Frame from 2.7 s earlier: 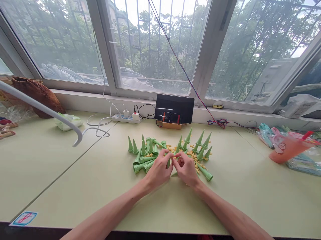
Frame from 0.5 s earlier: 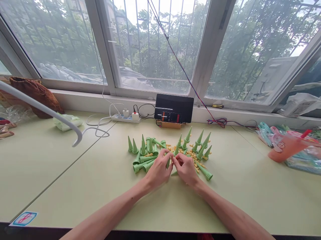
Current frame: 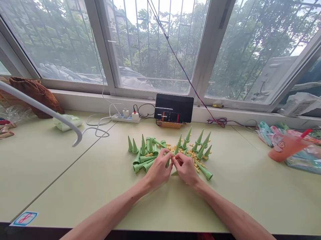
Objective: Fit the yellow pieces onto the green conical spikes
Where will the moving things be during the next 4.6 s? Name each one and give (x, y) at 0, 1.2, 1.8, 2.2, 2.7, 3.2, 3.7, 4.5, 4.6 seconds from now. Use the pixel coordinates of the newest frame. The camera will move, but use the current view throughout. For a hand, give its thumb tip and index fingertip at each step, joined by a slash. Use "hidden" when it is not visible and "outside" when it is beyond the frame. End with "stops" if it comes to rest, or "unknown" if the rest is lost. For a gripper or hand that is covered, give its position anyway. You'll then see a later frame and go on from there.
left hand: (172, 161)/(175, 160) (173, 161)/(175, 158) (173, 161)/(175, 159) (173, 160)/(175, 158) (174, 159)/(173, 151) (173, 159)/(173, 152) (172, 160)/(174, 152) (172, 160)/(174, 155) (172, 160)/(174, 155)
right hand: (172, 158)/(175, 164) (173, 157)/(176, 165) (173, 157)/(175, 164) (173, 158)/(173, 160) stops

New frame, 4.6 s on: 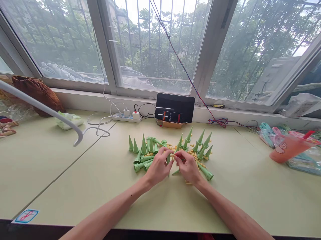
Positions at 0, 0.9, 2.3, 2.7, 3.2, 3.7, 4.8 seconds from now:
green conical spike: (169, 160) (168, 160) (173, 159) (173, 157) (173, 157) (181, 151) (184, 143)
left hand: (172, 160)/(175, 155) (173, 160)/(175, 155) (175, 161)/(179, 159) (175, 161)/(173, 165) (174, 161)/(175, 163) (173, 161)/(174, 155) (173, 163)/(176, 160)
right hand: (175, 156)/(174, 159) (174, 156)/(174, 159) (179, 152)/(177, 157) (176, 157)/(175, 157) (174, 158)/(173, 160) (182, 151)/(181, 153) (185, 145)/(183, 143)

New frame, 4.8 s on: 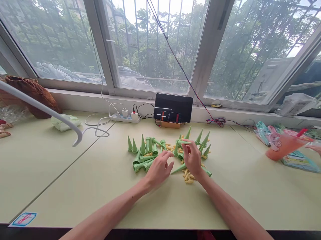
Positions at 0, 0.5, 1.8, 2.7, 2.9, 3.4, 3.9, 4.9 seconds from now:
green conical spike: hidden hidden (180, 155) (180, 155) (180, 155) (181, 155) (178, 158) (169, 161)
right hand: (184, 145)/(182, 143) (183, 144)/(181, 145) (181, 144)/(180, 144) (186, 144)/(184, 143) (185, 147)/(184, 149) (182, 155)/(183, 156) (179, 158)/(182, 159) (171, 159)/(174, 165)

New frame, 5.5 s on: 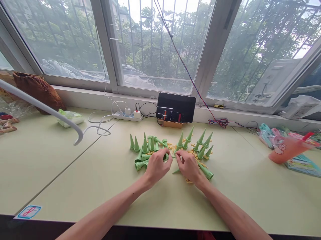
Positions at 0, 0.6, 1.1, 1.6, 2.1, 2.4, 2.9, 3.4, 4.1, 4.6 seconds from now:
right hand: (177, 155)/(174, 157) (176, 159)/(171, 158) (176, 159)/(172, 156) (177, 158)/(173, 155) (178, 156)/(177, 157) (178, 155)/(176, 154) (177, 156)/(174, 152) (178, 156)/(175, 149) (177, 157)/(174, 152) (178, 157)/(176, 148)

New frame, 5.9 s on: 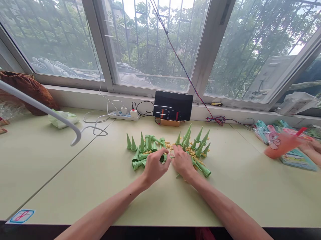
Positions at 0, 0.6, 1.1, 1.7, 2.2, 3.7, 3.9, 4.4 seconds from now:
green conical spike: (165, 157) (165, 158) (165, 158) (160, 150) (167, 147) (163, 146) (165, 146) (167, 147)
small yellow piece: hidden hidden hidden hidden (169, 154) (173, 150) (174, 147) (172, 149)
left hand: (167, 155)/(169, 156) (168, 156)/(170, 157) (168, 155)/(170, 157) (162, 147)/(163, 149) (168, 146)/(168, 149) (165, 143)/(166, 149) (167, 146)/(168, 149) (168, 147)/(169, 151)
right hand: (175, 155)/(173, 149) (176, 155)/(175, 149) (173, 155)/(171, 150) (170, 155)/(170, 153) (169, 156)/(167, 155) (174, 151)/(173, 154) (176, 150)/(174, 152) (174, 151)/(173, 149)

